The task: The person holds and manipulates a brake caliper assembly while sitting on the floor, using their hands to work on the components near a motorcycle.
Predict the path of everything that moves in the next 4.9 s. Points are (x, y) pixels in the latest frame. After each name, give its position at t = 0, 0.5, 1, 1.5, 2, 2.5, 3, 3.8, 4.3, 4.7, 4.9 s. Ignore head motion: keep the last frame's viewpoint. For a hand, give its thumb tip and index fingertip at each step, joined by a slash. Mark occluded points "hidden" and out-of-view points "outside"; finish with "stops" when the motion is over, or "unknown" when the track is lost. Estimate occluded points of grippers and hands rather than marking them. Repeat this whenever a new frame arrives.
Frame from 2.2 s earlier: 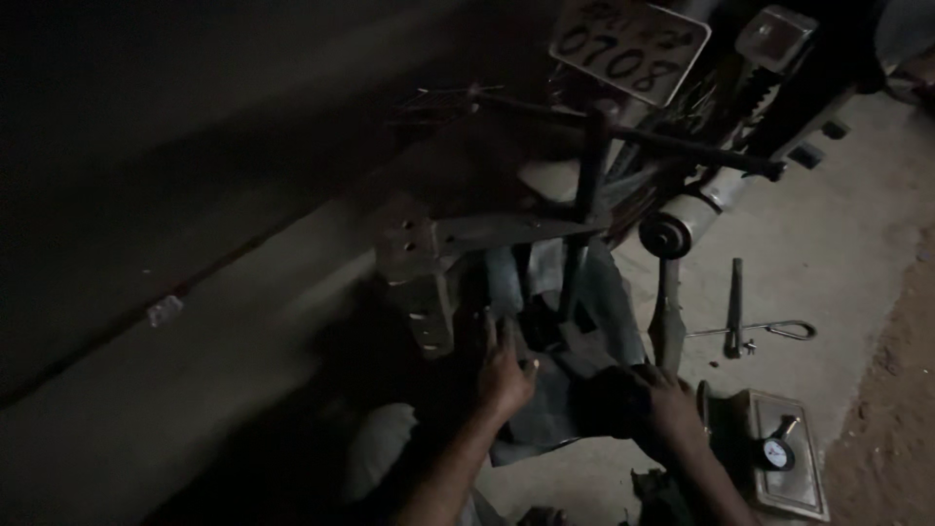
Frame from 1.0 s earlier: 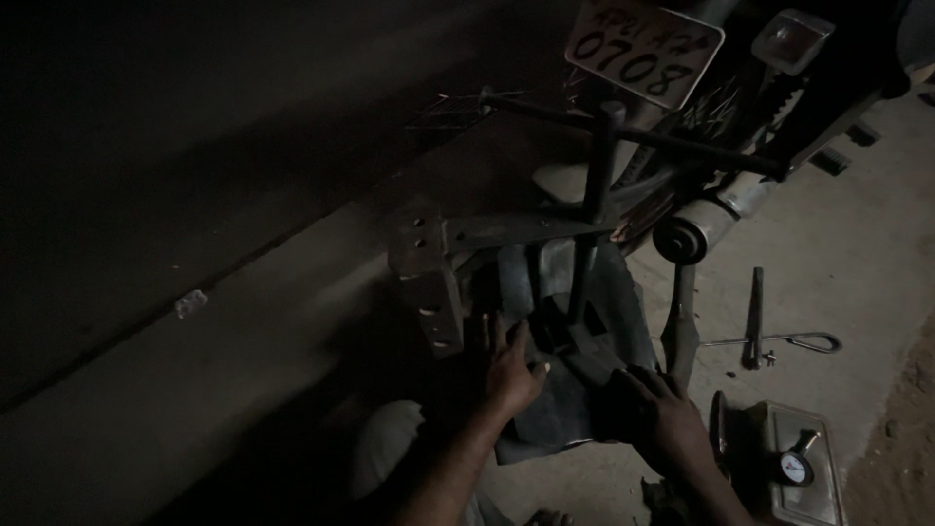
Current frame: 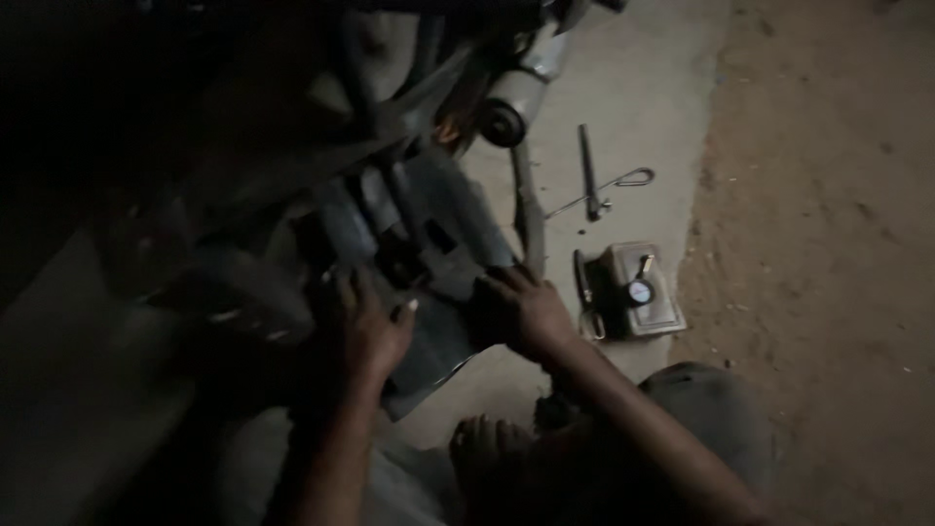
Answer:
left hand: (413, 303)/(357, 264) (408, 305)/(354, 263) (411, 311)/(366, 279) (499, 361)/(484, 301) (483, 354)/(476, 287) (479, 353)/(475, 294) (481, 353)/(477, 287) (481, 350)/(476, 290) (484, 348)/(478, 287) (490, 370)/(475, 306) (495, 353)/(478, 295)

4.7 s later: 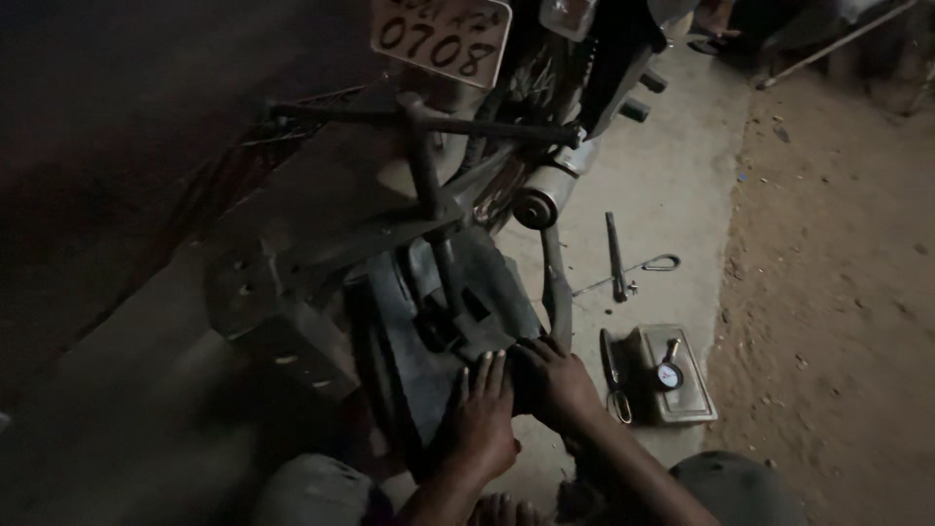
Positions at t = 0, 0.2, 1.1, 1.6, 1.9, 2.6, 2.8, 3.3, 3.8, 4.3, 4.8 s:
dark crumpled rag: (583, 491) (583, 491) (583, 491) (583, 491) (583, 491) (583, 491) (583, 491) (596, 477) (620, 379) (481, 182) (463, 207)
left hand: (515, 444)/(503, 378) (521, 428)/(506, 366) (524, 423)/(512, 363) (522, 426)/(507, 364) (517, 425)/(518, 367) (526, 427)/(523, 367) (524, 424)/(523, 364) (542, 423)/(537, 359) (546, 423)/(544, 360) (527, 399)/(527, 363) (530, 412)/(533, 371)
right hand: (520, 393)/(517, 344) (523, 392)/(519, 346) (553, 387)/(541, 333) (563, 361)/(557, 351) (556, 367)/(554, 352) (534, 355)/(552, 356) (541, 357)/(552, 352) (589, 439)/(589, 429) (625, 349)/(639, 334) (482, 197)/(495, 174) (481, 230)/(473, 205)

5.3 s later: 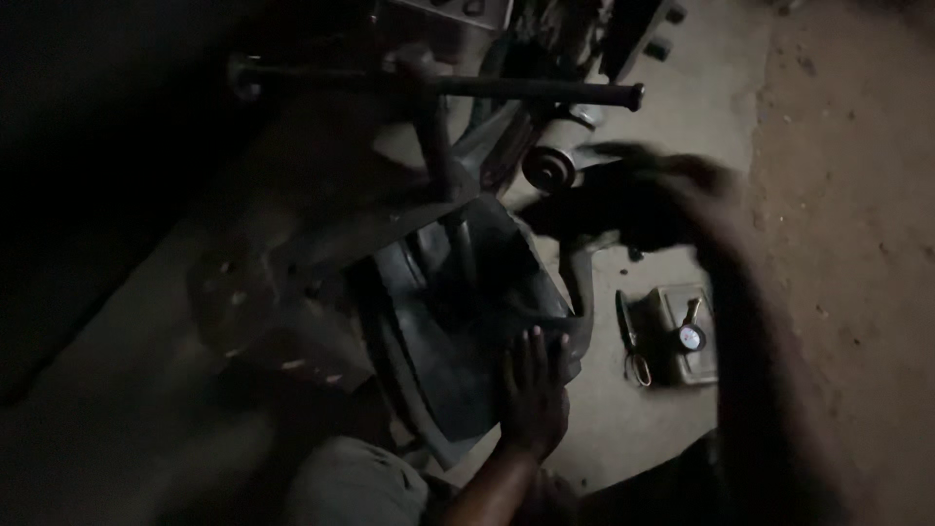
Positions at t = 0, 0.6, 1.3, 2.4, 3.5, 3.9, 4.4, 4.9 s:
dark crumpled rag: (617, 200) (606, 333) (575, 349) (602, 421) stops
left hand: (563, 386)/(559, 337) (611, 396)/(562, 325) (554, 360)/(549, 334) (577, 388)/(561, 320) (564, 388)/(551, 345) (573, 394)/(553, 339) (450, 333)/(434, 330) (420, 311)/(403, 293)
right hand: (671, 186)/(663, 182) (604, 324)/(596, 305) (579, 353)/(567, 311) (608, 330)/(608, 311) (550, 330)/(539, 309) (550, 328)/(541, 310) (541, 340)/(535, 316) (546, 346)/(526, 317)

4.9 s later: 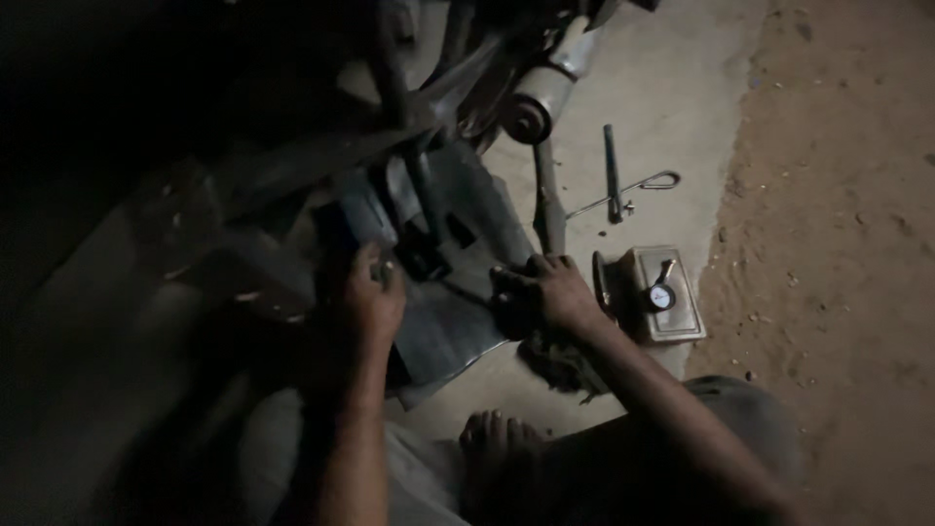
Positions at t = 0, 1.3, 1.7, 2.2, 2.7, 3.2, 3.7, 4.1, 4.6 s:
left hand: (393, 261)/(376, 243) (519, 298)/(471, 247) (500, 302)/(465, 244) (533, 333)/(533, 273) (529, 330)/(528, 270) (521, 341)/(525, 271) (511, 303)/(511, 272) outside outside
right hand: (518, 300)/(500, 270) (525, 315)/(500, 268) (520, 322)/(502, 269) (533, 296)/(530, 268) (516, 315)/(520, 276) (523, 307)/(524, 277) (526, 292)/(519, 254) (513, 301)/(518, 249) (501, 297)/(520, 247)

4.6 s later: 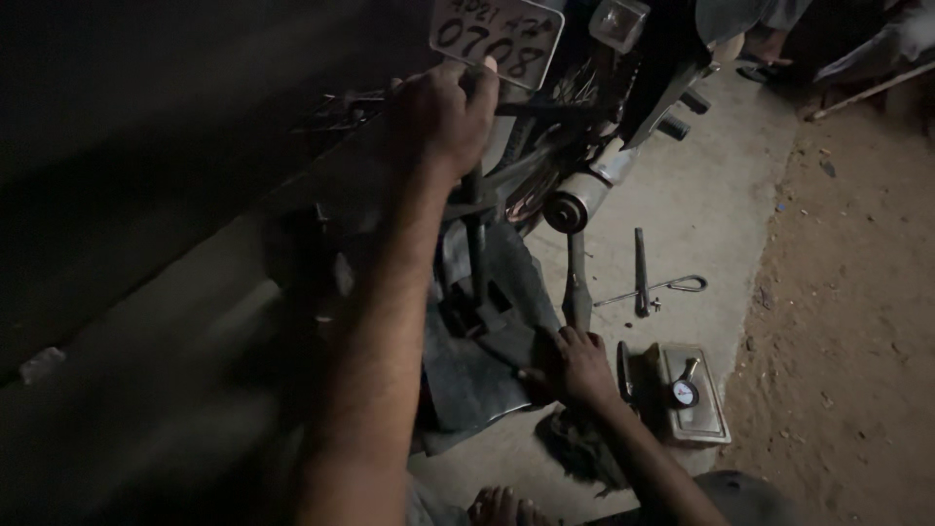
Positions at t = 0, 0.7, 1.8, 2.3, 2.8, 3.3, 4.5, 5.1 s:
left hand: (491, 60)/(478, 91) (500, 62)/(484, 84) (474, 66)/(461, 81) (415, 79)/(407, 95) (418, 77)/(406, 95) (411, 66)/(407, 106) (414, 84)/(396, 85) (409, 95)/(406, 110)
right hand: (529, 371)/(550, 327) (538, 348)/(555, 326) (533, 131)/(551, 122) (546, 110)/(559, 110) (546, 112)/(557, 108) (539, 112)/(556, 112) (556, 129)/(564, 114) (552, 123)/(562, 113)

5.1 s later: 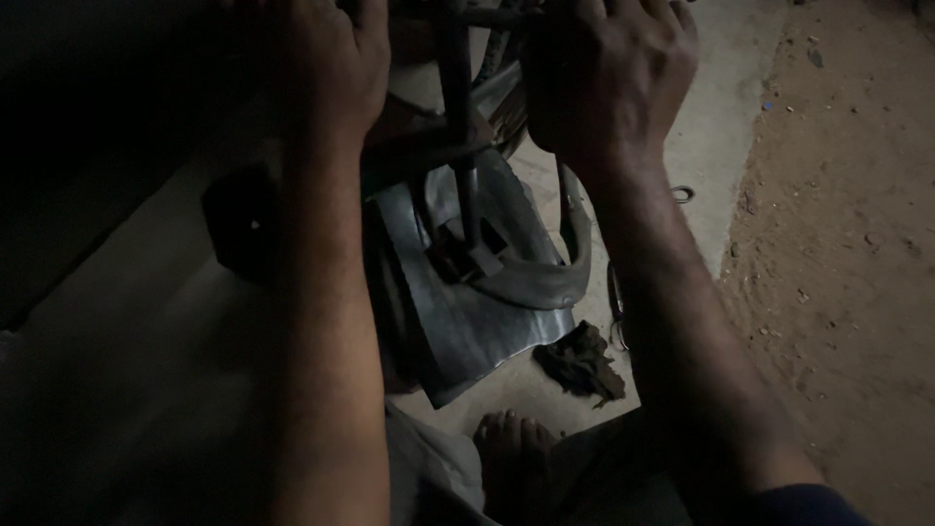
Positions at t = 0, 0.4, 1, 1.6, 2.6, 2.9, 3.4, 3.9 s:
dark crumpled rag: (580, 362) (580, 362) (580, 362) (580, 362) (592, 365) (580, 365) (581, 366) (605, 377)
left hand: outside/(357, 15) outside outside/(346, 16) outside (573, 362)/(570, 333) (549, 436)/(542, 411) (527, 429)/(523, 411) (545, 421)/(525, 364)
right hand: (543, 19)/(555, 5) (530, 18)/outside (520, 31)/(539, 8) (503, 68)/outside (580, 327)/(573, 329) (552, 378)/(547, 380) (556, 390)/(545, 389) (573, 395)/(551, 388)

